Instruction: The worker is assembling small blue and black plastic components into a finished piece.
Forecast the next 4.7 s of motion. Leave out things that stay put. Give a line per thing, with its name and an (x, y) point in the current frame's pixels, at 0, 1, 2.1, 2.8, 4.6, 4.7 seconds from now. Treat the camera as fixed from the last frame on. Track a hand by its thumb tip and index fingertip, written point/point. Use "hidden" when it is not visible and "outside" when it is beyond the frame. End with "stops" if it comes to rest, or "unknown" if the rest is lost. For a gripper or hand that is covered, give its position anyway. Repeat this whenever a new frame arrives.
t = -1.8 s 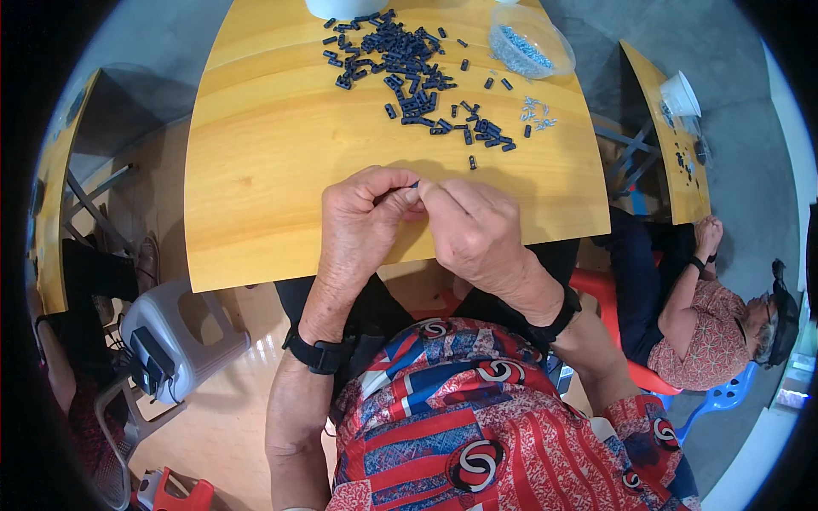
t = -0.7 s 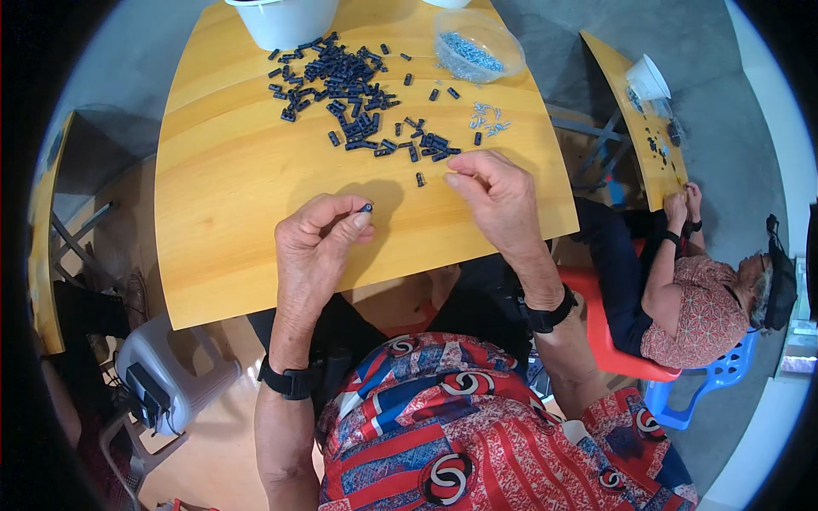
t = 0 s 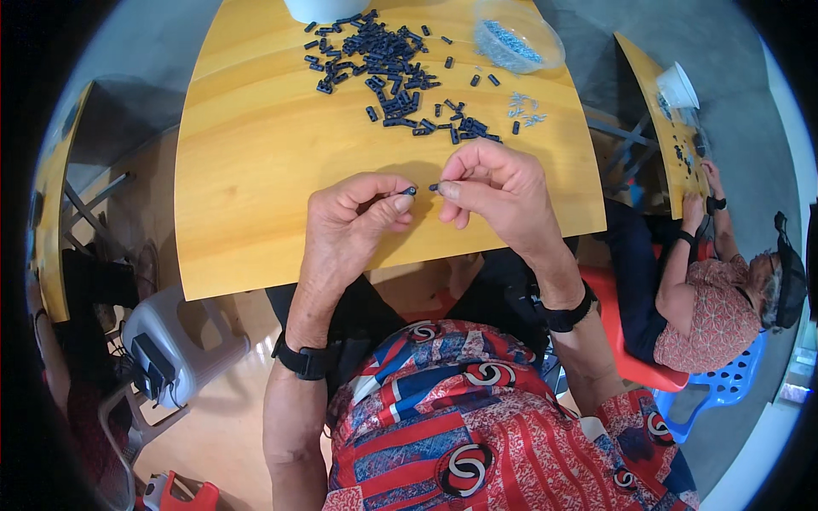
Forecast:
small black plastic insert: (435, 188) (413, 193) (408, 181) (405, 181) (406, 171) (406, 171)
right hand: (444, 189)/(446, 185) (430, 192)/(425, 188) (418, 176)/(417, 175) (408, 176)/(412, 183) (415, 190)/(426, 181) (415, 190)/(427, 180)

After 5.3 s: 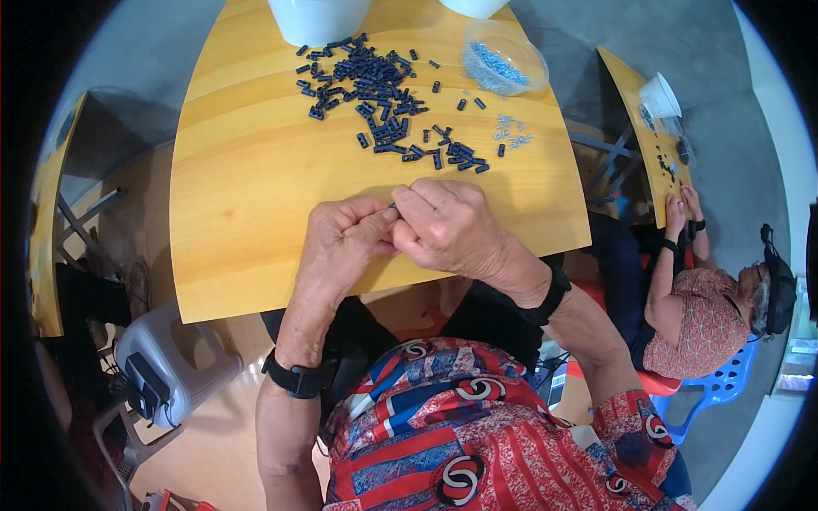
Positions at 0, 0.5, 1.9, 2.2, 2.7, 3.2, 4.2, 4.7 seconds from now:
left hand: (391, 214)/(401, 228) (385, 218)/(398, 225) (379, 175)/(384, 167) (390, 162)/(393, 146) (393, 161)/(397, 149) (393, 170)/(396, 157) (394, 184)/(407, 177) (397, 198)/(408, 194)
right hand: (408, 222)/(407, 210) (397, 241)/(405, 229) (584, 144)/(583, 133) (533, 180)/(524, 170) (428, 133)/(430, 127) (432, 135)/(436, 133) (467, 208)/(468, 201) (480, 203)/(485, 201)

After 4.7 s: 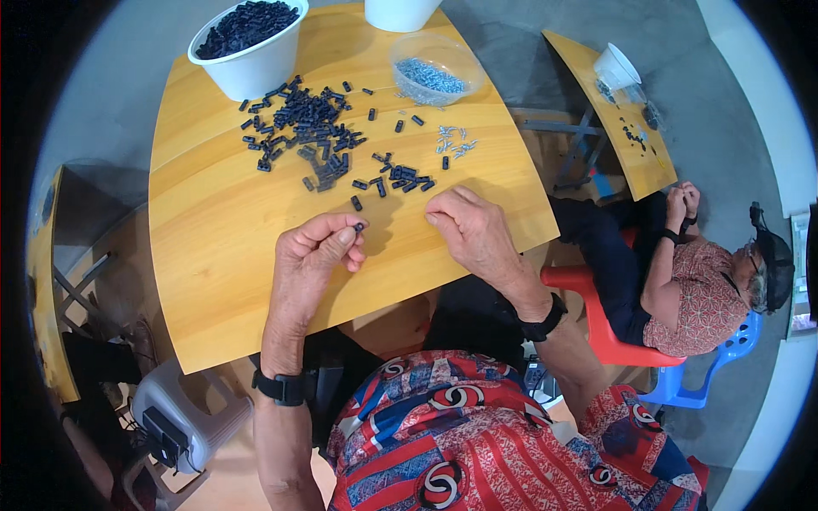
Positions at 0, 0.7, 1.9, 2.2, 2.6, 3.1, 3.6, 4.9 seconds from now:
right hand: (434, 219)/(439, 215) (477, 165)/(475, 161) (396, 228)/(399, 223) (388, 226)/(388, 220) (384, 226)/(385, 222) (373, 226)/(356, 214) (383, 216)/(370, 214) (381, 211)/(372, 209)

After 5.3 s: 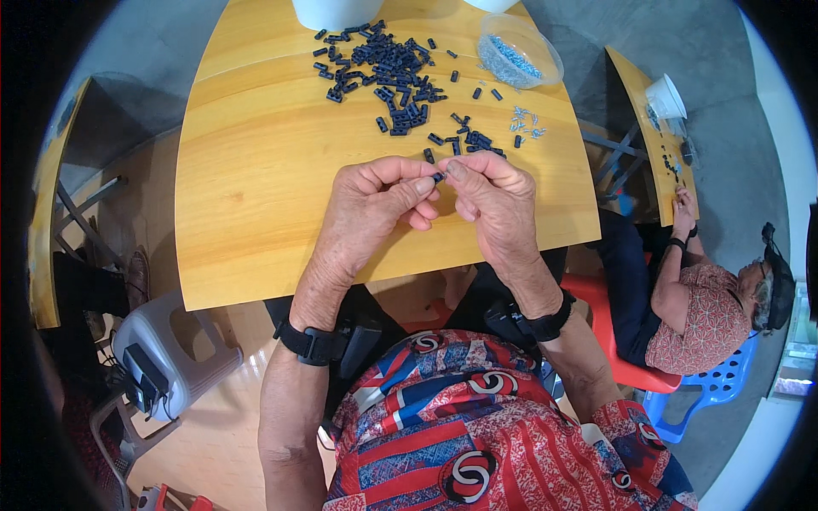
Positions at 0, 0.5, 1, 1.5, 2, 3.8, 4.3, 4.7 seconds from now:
black plastic sleeve: (437, 176) (438, 178) (438, 179) (436, 178) (438, 177) (441, 194) stops
left hand: (426, 182)/(435, 177) (428, 182)/(436, 179) (429, 182)/(437, 179) (428, 181)/(437, 178) (426, 180)/(435, 177) (430, 198)/(436, 194) (433, 208)/(438, 199) (434, 205)/(437, 195)
right hand: (450, 170)/(444, 169) (445, 172)/(443, 169) (444, 173)/(445, 171) (443, 181)/(443, 169) (453, 189)/(452, 165) (501, 197)/(503, 188) (465, 191)/(451, 182) (457, 186)/(445, 177)

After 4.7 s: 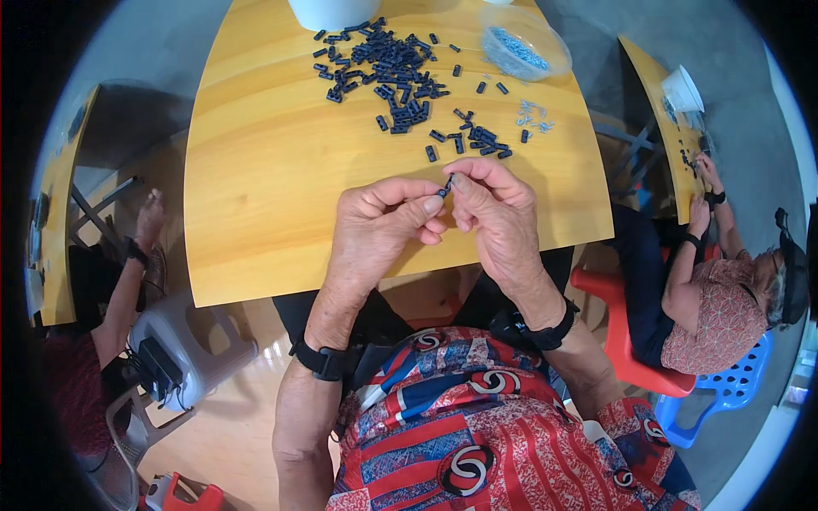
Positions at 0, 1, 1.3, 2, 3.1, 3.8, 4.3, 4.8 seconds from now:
small black plastic insert: (450, 181) (440, 181) (436, 183) (443, 191) (442, 201) (438, 201) (444, 192) hidden
right hand: (455, 184)/(443, 175) (440, 183)/(435, 176) (441, 186)/(440, 179) (453, 178)/(432, 181) (442, 191)/(436, 192) (434, 194)/(430, 195) (456, 178)/(440, 187) (438, 222)/(455, 206)

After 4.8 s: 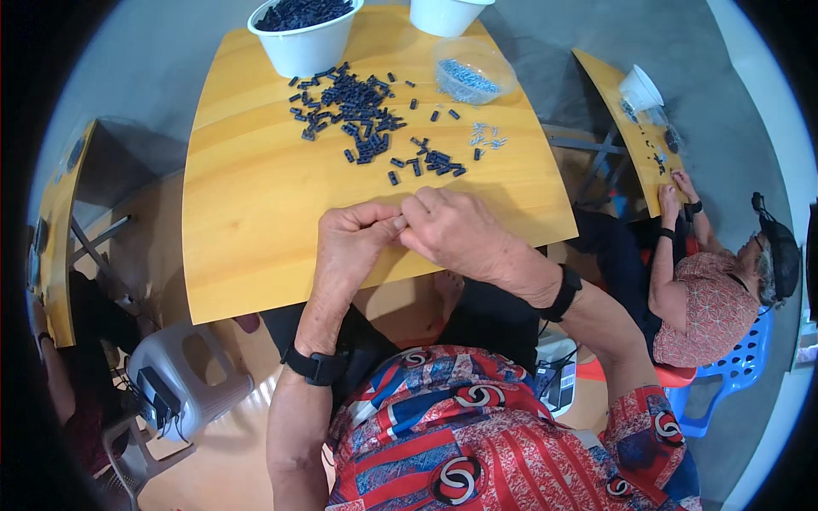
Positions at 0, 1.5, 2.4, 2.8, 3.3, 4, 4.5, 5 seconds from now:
black plastic sleeve: (392, 178) (392, 178) (392, 178) (391, 183) hidden hidden (401, 194) (399, 194)
left hand: (398, 222)/(402, 217) (392, 234)/(400, 235) (383, 195)/(384, 188) (389, 196)/(390, 176) (394, 191)/(387, 184) (398, 191)/(390, 187) (404, 205)/(393, 189) (398, 207)/(397, 193)
right hand: (405, 237)/(419, 221) (398, 254)/(417, 239) (580, 152)/(583, 158) (557, 163)/(565, 166) (536, 136)/(532, 135) (488, 121)/(483, 115) (485, 121)/(484, 118) (476, 120)/(481, 119)

